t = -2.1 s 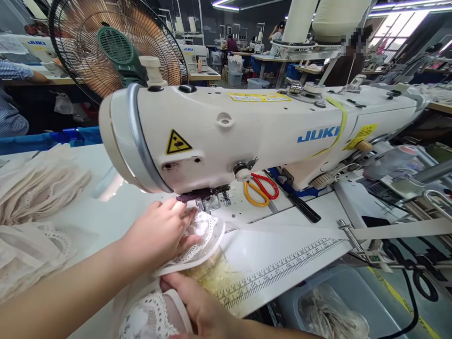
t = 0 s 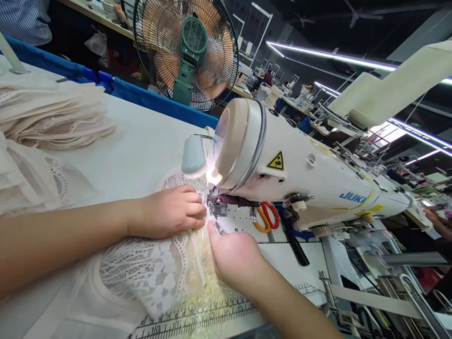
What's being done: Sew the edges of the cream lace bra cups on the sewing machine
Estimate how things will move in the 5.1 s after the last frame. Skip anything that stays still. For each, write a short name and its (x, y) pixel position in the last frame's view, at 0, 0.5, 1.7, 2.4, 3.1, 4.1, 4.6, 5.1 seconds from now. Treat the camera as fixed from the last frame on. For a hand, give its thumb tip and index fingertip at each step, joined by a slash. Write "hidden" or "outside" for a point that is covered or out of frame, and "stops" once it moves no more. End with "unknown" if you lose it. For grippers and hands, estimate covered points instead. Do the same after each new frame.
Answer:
cream lace bra piece: (152, 259) (152, 239) (173, 252) (179, 251) (188, 241) (187, 221) (194, 217) (198, 228)
left hand: (196, 223)/(206, 228) (196, 200)/(203, 208) (170, 234)/(193, 223) (177, 223)/(197, 210) (189, 216)/(190, 212) unknown
right hand: (225, 264)/(209, 223) (225, 265)/(210, 221) (205, 267)/(199, 249) (208, 252)/(206, 231) (220, 258)/(207, 235) (216, 265)/(206, 213) (227, 273)/(213, 226) (238, 283)/(215, 249)

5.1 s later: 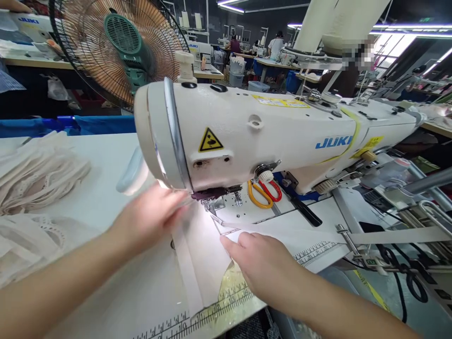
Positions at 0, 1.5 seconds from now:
cream lace bra piece: (194, 231) (171, 188)
left hand: (186, 206)/(191, 208) (184, 226)/(202, 231)
right hand: (250, 266)/(221, 242) (229, 251)/(208, 223)

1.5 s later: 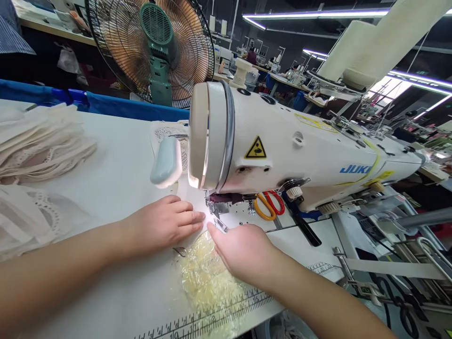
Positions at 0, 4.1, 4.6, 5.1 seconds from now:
cream lace bra piece: (180, 184) (243, 229) stops
cream lace bra piece: (30, 218) outside (218, 334) outside
left hand: (189, 225)/(204, 233) outside/(140, 276) unknown

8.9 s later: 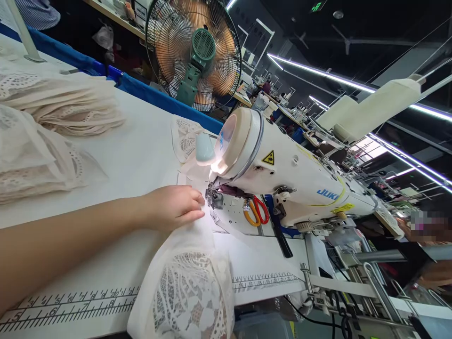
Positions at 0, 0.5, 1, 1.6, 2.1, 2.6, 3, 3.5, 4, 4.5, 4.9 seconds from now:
cream lace bra piece: (185, 282) (177, 263) (170, 256) (159, 271) (161, 259) (163, 244) (162, 240) (156, 256) (155, 253) (157, 250) (153, 245)
left hand: (201, 210)/(193, 221) (202, 221)/(190, 231) (205, 224)/(200, 227) (203, 242)/(204, 225) (205, 232)/(202, 219) (203, 221)/(200, 210) (197, 250)/(204, 250) (200, 210)/(202, 211) (197, 216)/(203, 207) (195, 216)/(202, 205) (196, 209)/(202, 200)

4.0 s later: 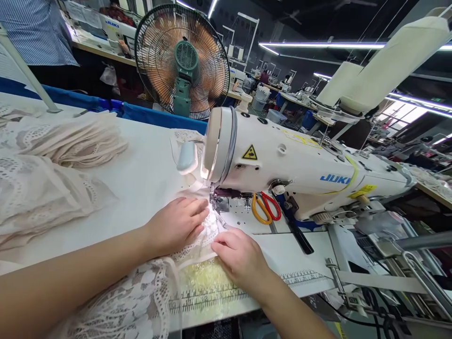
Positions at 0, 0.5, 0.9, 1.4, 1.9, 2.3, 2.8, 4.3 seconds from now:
cream lace bra piece: (166, 264) (168, 261) (164, 256) (162, 255) (161, 255) (162, 244) (160, 235) (183, 246)
left hand: (202, 222)/(208, 213) (201, 223)/(208, 211) (201, 216)/(208, 205) (203, 227)/(207, 232) (197, 230)/(210, 235) (196, 219)/(210, 223) (195, 201)/(205, 206) (177, 230)/(196, 216)
right hand: (223, 248)/(213, 255) (218, 250)/(208, 249) (216, 243)/(207, 241) (216, 238)/(209, 240) (218, 243)/(208, 235) (213, 243)/(207, 236) (213, 244)/(206, 233) (209, 248)/(205, 235)

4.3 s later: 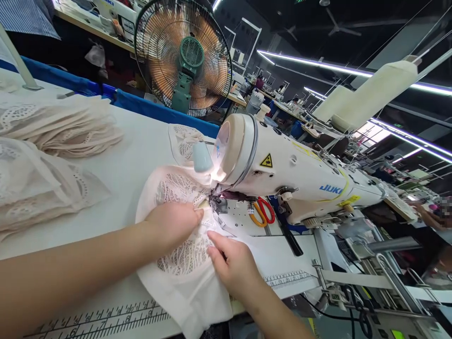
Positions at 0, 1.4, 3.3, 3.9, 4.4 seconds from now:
cream lace bra piece: (182, 247) (190, 234) (197, 213) (197, 199) (195, 197)
left hand: (176, 230)/(194, 216) (193, 218)/(191, 213) unknown
right hand: (210, 249)/(204, 236) (222, 250)/(211, 238) (218, 245)/(212, 230) (233, 259)/(219, 254) (232, 269)/(217, 266)

